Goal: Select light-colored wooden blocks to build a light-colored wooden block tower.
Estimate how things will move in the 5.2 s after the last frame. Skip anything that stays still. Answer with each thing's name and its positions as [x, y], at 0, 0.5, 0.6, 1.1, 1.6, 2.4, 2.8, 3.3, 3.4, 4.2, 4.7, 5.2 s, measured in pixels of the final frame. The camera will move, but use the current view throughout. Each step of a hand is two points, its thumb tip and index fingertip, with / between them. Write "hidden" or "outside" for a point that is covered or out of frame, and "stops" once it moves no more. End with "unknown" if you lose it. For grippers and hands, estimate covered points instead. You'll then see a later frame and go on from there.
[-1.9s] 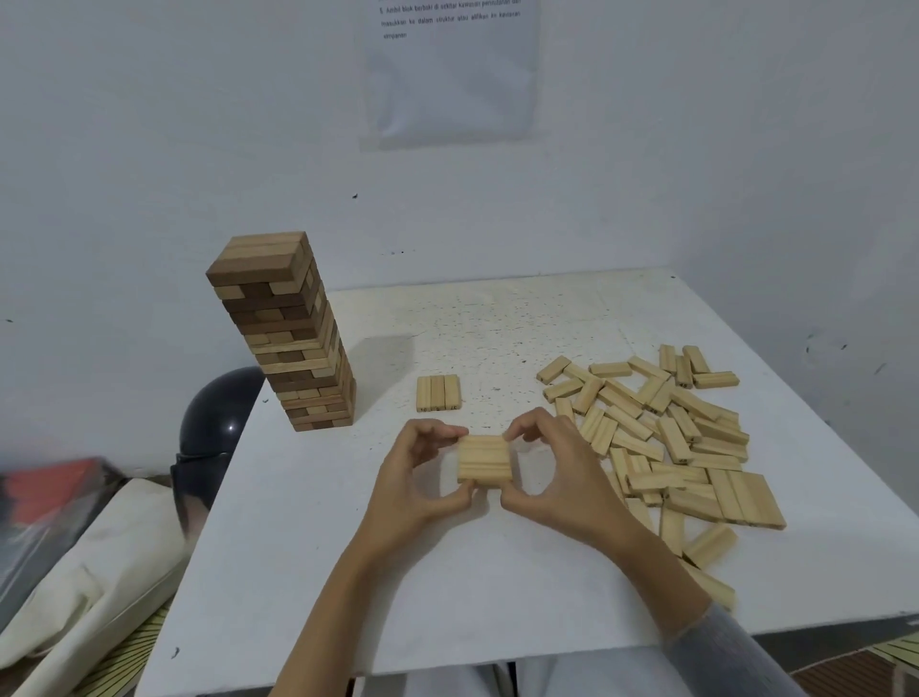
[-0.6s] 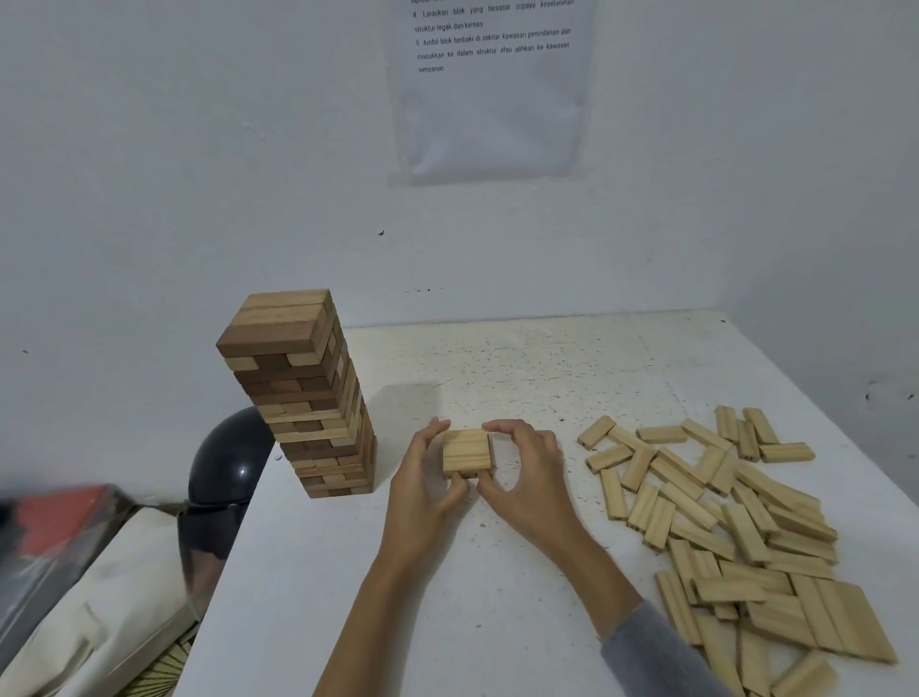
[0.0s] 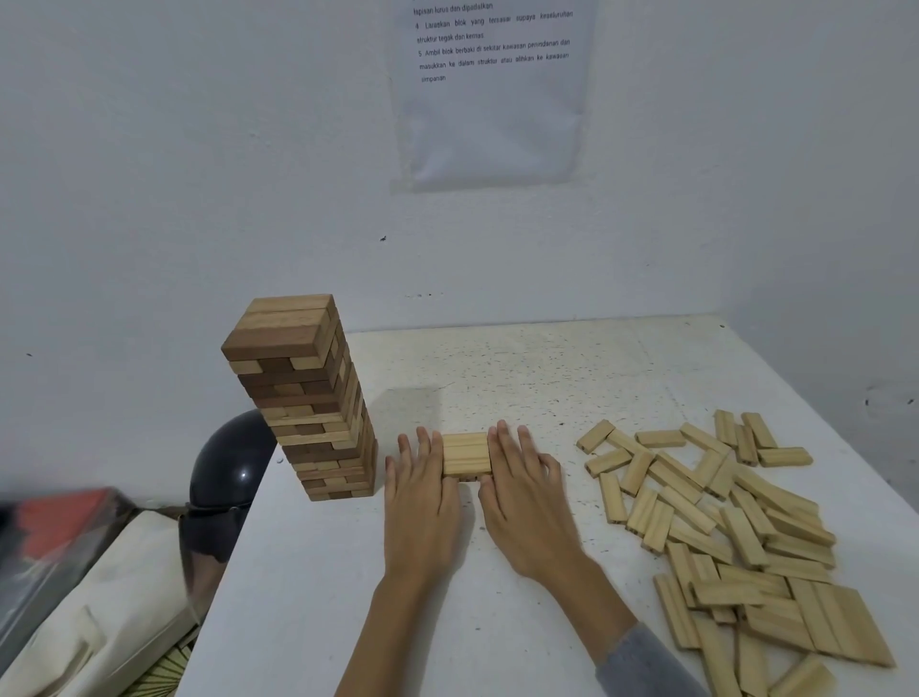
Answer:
left hand: [439, 477]/[430, 423] [439, 476]/[433, 421] [438, 477]/[433, 420] [469, 500]/[469, 459] [649, 555]/[662, 531] [739, 584]/[767, 564] [747, 566]/[787, 538] [736, 566]/[767, 541] [730, 562]/[752, 532] [529, 564]/[536, 537] [521, 607]/[520, 541] [547, 614]/[532, 532]
right hand: [487, 476]/[496, 446] [492, 459]/[496, 455] [493, 460]/[497, 454] [533, 486]/[516, 454] [723, 561]/[695, 558] [826, 617]/[847, 597] [871, 609]/[847, 586] [824, 586]/[847, 579] [832, 572]/[836, 548] [547, 553]/[549, 542] [587, 538]/[567, 528] [552, 616]/[535, 511]

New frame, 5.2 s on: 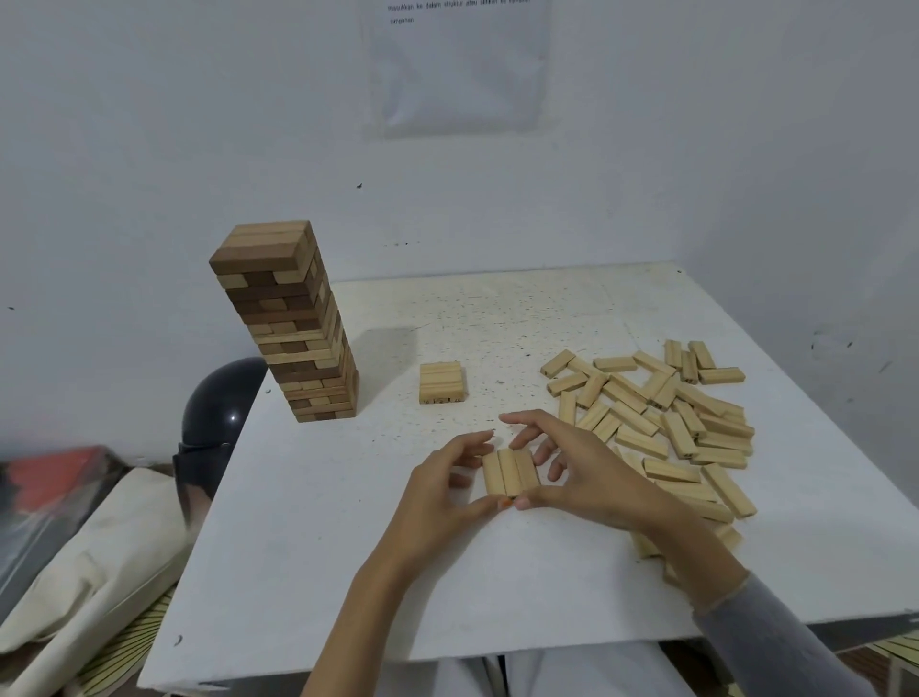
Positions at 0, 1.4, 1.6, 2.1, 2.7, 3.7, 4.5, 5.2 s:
set of three light wooden blocks: [510, 471] [470, 405] [454, 383] [440, 368] stops
left hand: [507, 498]/[495, 432] [462, 430]/[450, 380] [448, 403]/[437, 359] [435, 386]/[425, 349] [399, 356]/[407, 344] [407, 346]/[419, 349] [418, 353]/[427, 329] [629, 454]/[630, 432]
right hand: [511, 499]/[498, 415] [480, 430]/[467, 375] [463, 404]/[450, 354] [448, 390]/[437, 344] [483, 357]/[470, 338] [464, 359]/[466, 340] [487, 368]/[470, 348] [657, 453]/[645, 440]

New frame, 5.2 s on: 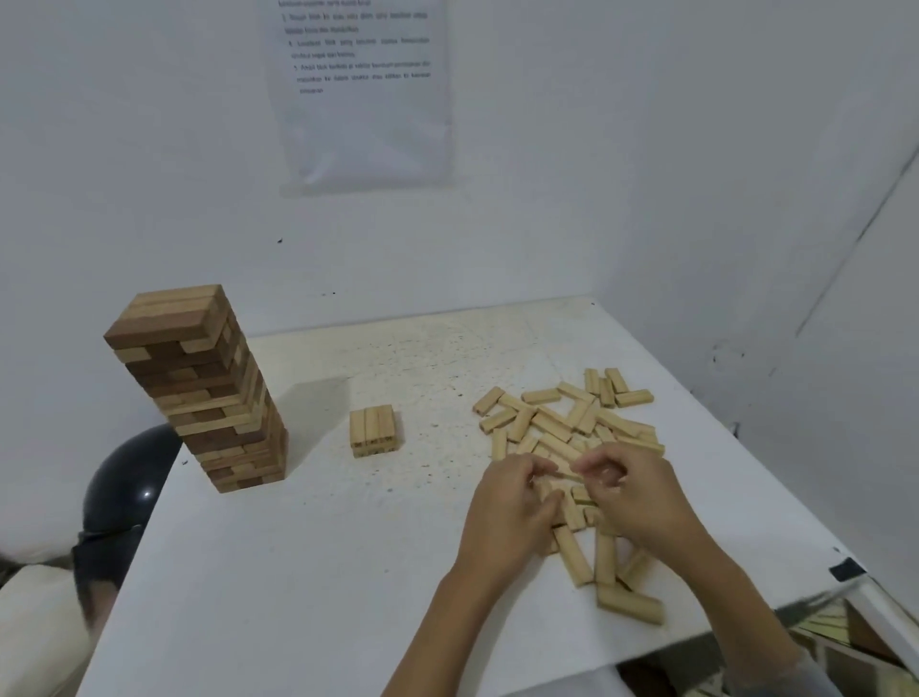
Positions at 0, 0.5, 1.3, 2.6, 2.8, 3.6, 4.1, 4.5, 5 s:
set of three light wooden blocks: hidden hidden hidden [516, 478] [486, 498] [430, 530] [426, 520] [424, 514] [423, 513]
left hand: [558, 486]/[558, 464] [573, 508]/[564, 456] [589, 453]/[593, 434] [486, 462]/[496, 433] [459, 476]/[477, 461] [392, 517]/[411, 489] [411, 533]/[402, 493] [422, 537]/[394, 480] [415, 533]/[396, 477]
right hand: [584, 482]/[571, 471] [592, 501]/[569, 480] [617, 442]/[630, 447] [522, 457]/[519, 435] [489, 465]/[482, 451] [457, 494]/[448, 474] [418, 543]/[416, 481] [438, 527]/[429, 468] [437, 527]/[431, 470]

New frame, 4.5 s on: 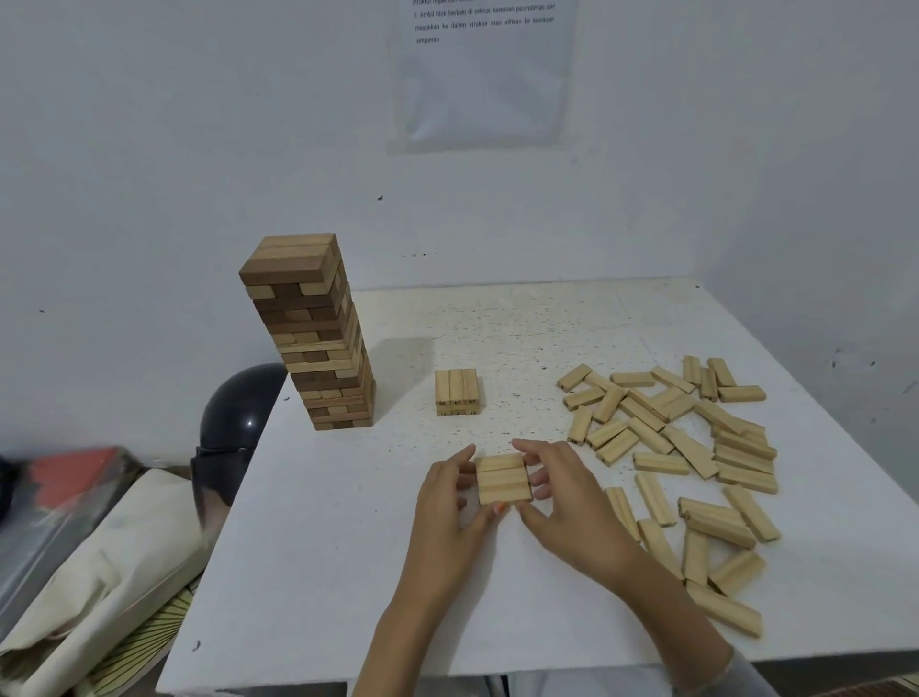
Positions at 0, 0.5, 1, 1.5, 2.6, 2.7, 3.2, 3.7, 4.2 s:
set of three light wooden blocks: [503, 479] [502, 477] [503, 478] [503, 479] [459, 377] stops
left hand: [499, 499]/[477, 441] [492, 495]/[477, 439] [493, 492]/[470, 431] [492, 500]/[493, 479] [458, 397]/[431, 342] [454, 399]/[430, 344] [435, 388]/[422, 351] stops
right hand: [516, 493]/[511, 434] [514, 493]/[512, 436] [515, 493]/[513, 433] [519, 501]/[505, 481] [460, 398]/[475, 354] [456, 396]/[474, 353] [471, 386]/[482, 353] [468, 398]/[473, 354] [469, 398]/[471, 352]

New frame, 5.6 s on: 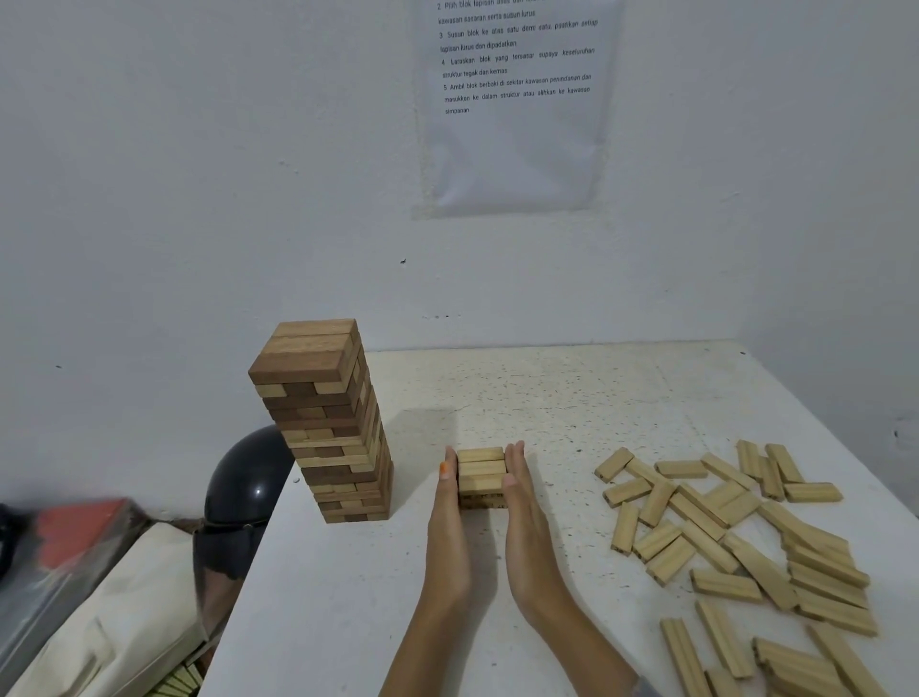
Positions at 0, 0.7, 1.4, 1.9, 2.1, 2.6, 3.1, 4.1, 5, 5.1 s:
set of three light wooden blocks: hidden hidden hidden hidden hidden hidden hidden hidden [600, 585] [577, 588]
left hand: [464, 457]/[485, 446] [456, 484]/[458, 455] [513, 547]/[522, 514] [678, 633]/[718, 625] [698, 652]/[736, 613] [715, 624]/[750, 610] [753, 586]/[779, 550] [755, 591]/[779, 556] [572, 586]/[579, 548] [548, 589]/[555, 550]
right hand: [503, 477]/[512, 440] [508, 493]/[513, 452] [577, 538]/[555, 517] [751, 621]/[730, 600] [774, 666]/[760, 636] [774, 665]/[749, 634] [895, 608]/[854, 588] [805, 578]/[792, 562] [595, 563]/[594, 551] [572, 567]/[572, 559]

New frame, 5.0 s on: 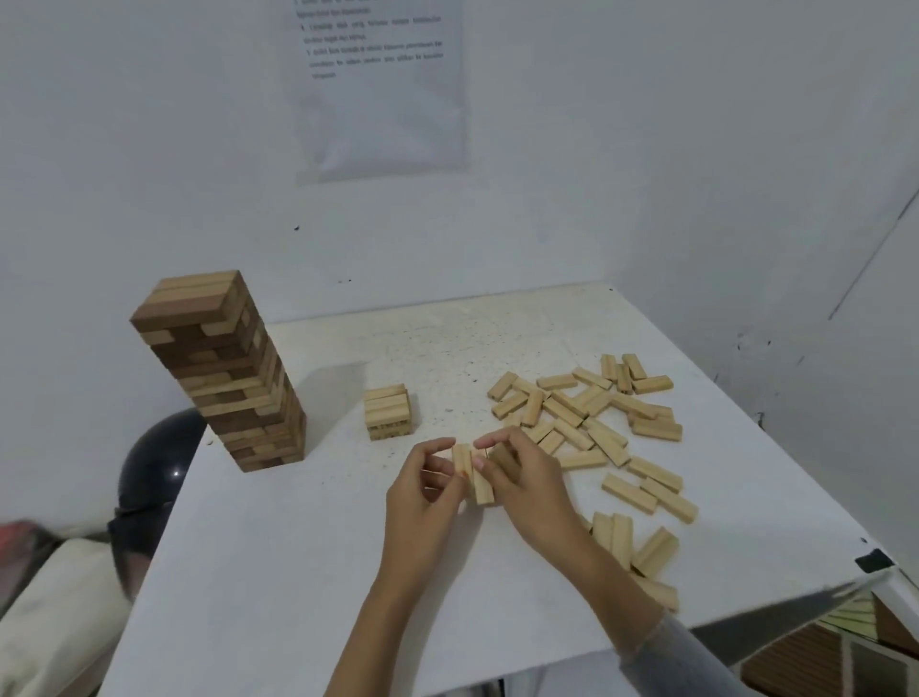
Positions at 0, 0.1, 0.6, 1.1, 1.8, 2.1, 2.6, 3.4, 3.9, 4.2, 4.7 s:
set of three light wooden blocks: [481, 471] [464, 479] [429, 498] [438, 497] [439, 492] [436, 494] [437, 495] [386, 412] [380, 396] stops
left hand: [458, 477]/[460, 445] [440, 484]/[442, 451] [414, 502]/[405, 460] [432, 521]/[418, 464] [439, 518]/[414, 466] [435, 519]/[412, 469] [434, 521]/[411, 471] [380, 433]/[364, 397] [368, 412]/[359, 378] [360, 400]/[355, 373] [352, 389]/[371, 373]
right hand: [478, 457]/[476, 448] [460, 465]/[458, 457] [472, 456]/[452, 455] [454, 476]/[444, 460] [471, 505]/[448, 476] [454, 514]/[442, 462] [442, 521]/[425, 451] [396, 437]/[381, 372] [384, 418]/[373, 366] [394, 412]/[382, 366] [394, 384]/[394, 381]

